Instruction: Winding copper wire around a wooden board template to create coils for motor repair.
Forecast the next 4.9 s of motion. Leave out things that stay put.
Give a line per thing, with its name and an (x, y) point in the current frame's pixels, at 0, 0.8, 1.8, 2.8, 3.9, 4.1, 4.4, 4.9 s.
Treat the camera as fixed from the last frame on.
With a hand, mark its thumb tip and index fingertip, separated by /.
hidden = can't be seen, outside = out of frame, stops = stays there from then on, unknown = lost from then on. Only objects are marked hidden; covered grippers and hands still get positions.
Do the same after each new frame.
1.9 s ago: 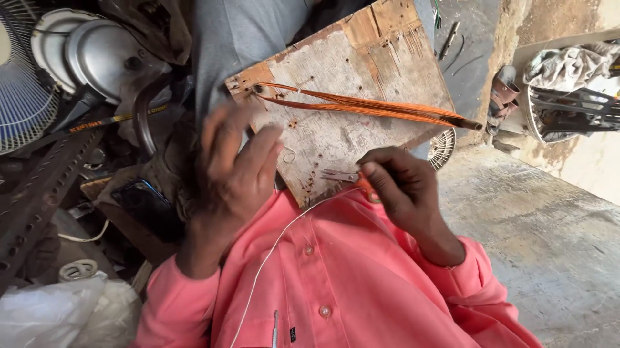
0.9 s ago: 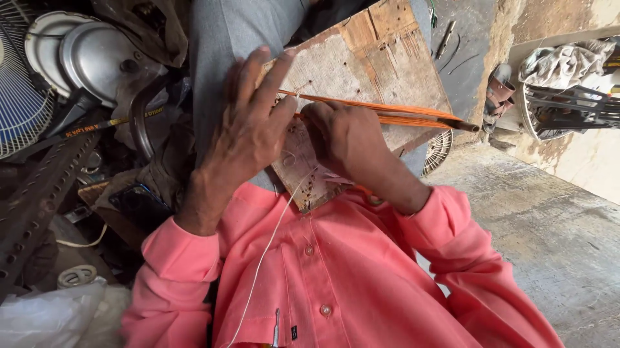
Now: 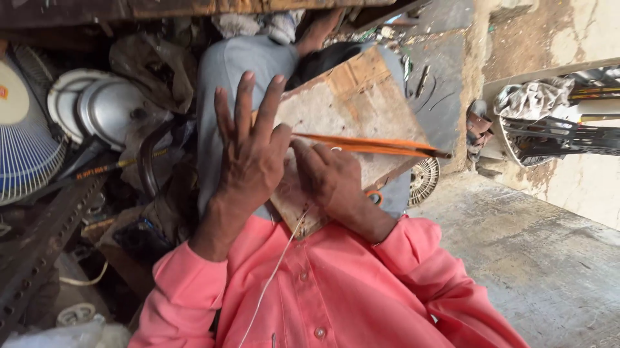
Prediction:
left hand: (286, 130)/(275, 139) (289, 158)/(283, 153) (350, 152)/(349, 144) (267, 138)/(262, 131) (238, 145)/(234, 141) (255, 158)/(246, 145) (361, 204)/(391, 184) (381, 197)/(385, 193)
right hand: (299, 168)/(296, 140) (301, 166)/(299, 145) (436, 191)/(445, 177) (428, 173)/(431, 170) (449, 150)/(451, 148) (418, 200)/(417, 191) (392, 219)/(393, 198) (439, 195)/(438, 191)

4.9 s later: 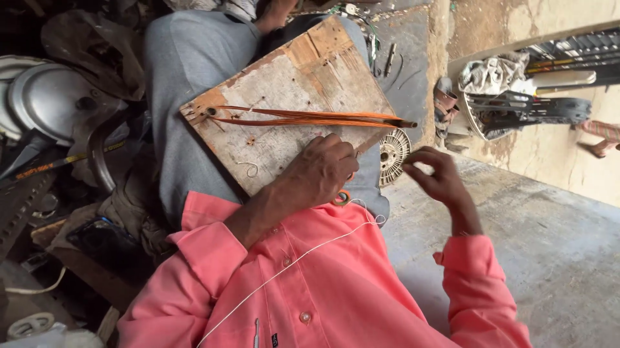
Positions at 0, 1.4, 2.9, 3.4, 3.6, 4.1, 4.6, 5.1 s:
left hand: (346, 175)/(350, 170) (222, 138)/(222, 130) (248, 139)/(252, 125) (248, 142)/(245, 137) (249, 138)/(244, 134) (238, 119)/(226, 130) (235, 119)/(227, 128) (246, 126)/(238, 126)
right hand: (405, 166)/(405, 162) (258, 51)/(263, 45) (264, 152)/(263, 136) (321, 183)/(320, 164) (388, 188)/(387, 172) (385, 173)/(387, 158) (357, 214)/(357, 203) (389, 145)/(382, 151)

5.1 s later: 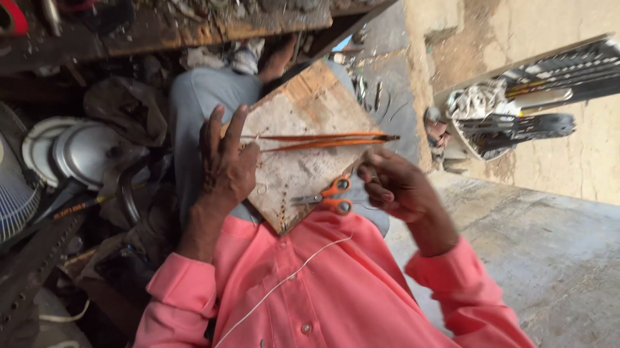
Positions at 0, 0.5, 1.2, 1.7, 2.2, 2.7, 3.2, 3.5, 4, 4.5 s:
left hand: (257, 152)/(250, 152) (264, 155)/(261, 133) (254, 151)/(248, 140) (263, 160)/(246, 149) (249, 161)/(241, 159) (234, 146)/(230, 150) (253, 168)/(245, 162) (257, 171)/(246, 167) (252, 167)/(239, 162) (245, 157)/(240, 151)
right hand: (375, 157)/(370, 162) (272, 160)/(265, 145) (267, 156)/(267, 150) (250, 155)/(250, 147) (263, 160)/(246, 155) (258, 169)/(249, 154) (257, 155)/(251, 154) (263, 163)/(256, 155) (268, 163)/(269, 157) (256, 167)/(255, 159)

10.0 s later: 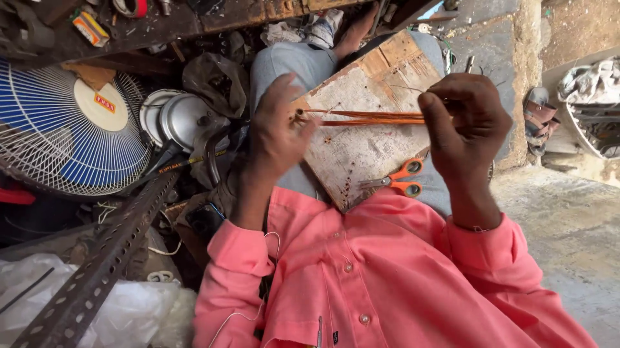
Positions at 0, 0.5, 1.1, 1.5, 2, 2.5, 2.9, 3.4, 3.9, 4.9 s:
short piece of white thread: (409, 89) (409, 96) (332, 104) (329, 105) (331, 102) (320, 115) (321, 124) (321, 119) stops
left hand: (311, 113)/(301, 91) (310, 82)/(312, 77) (324, 92)/(327, 85) (305, 100)/(305, 91) (309, 117)/(302, 125) (310, 131)/(314, 119) (323, 134)/(304, 133) (321, 135)/(306, 131) (325, 135)/(310, 122) (319, 129)/(313, 118)
right hand: (424, 99)/(432, 99) (430, 101)/(436, 99) (333, 124)/(329, 115) (333, 128)/(329, 119) (351, 98)/(348, 94) (329, 124)/(328, 118) (331, 121)/(328, 120) (332, 119)/(330, 119) (332, 119)/(330, 117) (330, 120)/(335, 118)

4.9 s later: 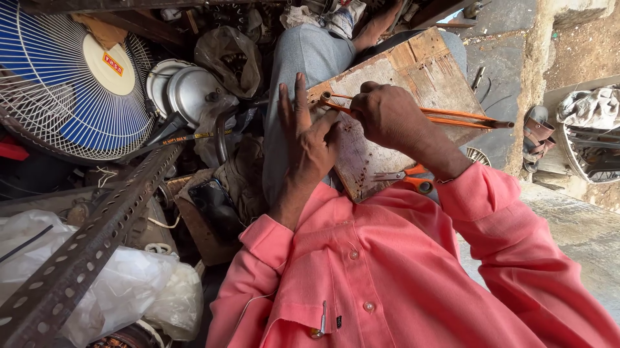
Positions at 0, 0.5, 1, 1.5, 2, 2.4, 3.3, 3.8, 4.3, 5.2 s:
short piece of white thread: (346, 110) (347, 105) (356, 100) (358, 101) (361, 101) (350, 107) (358, 110) (359, 107) (347, 118) (355, 110)
left hand: (340, 122)/(336, 110) (359, 128)/(347, 103) (329, 113)/(334, 105) (337, 113)/(330, 118) (345, 122)/(341, 113) (338, 114)/(342, 113) (360, 126)/(357, 121) (353, 126)/(350, 126) (339, 131)/(338, 124) (347, 116)/(349, 109)
right hand: (353, 113)/(358, 112) (359, 111)/(358, 110) (384, 112)/(384, 110) (380, 104)/(380, 99) (369, 108)/(377, 101) (354, 124)/(359, 116) (355, 114)/(363, 119) (356, 118)/(362, 121) (355, 120)/(356, 114) (355, 120)/(359, 115)

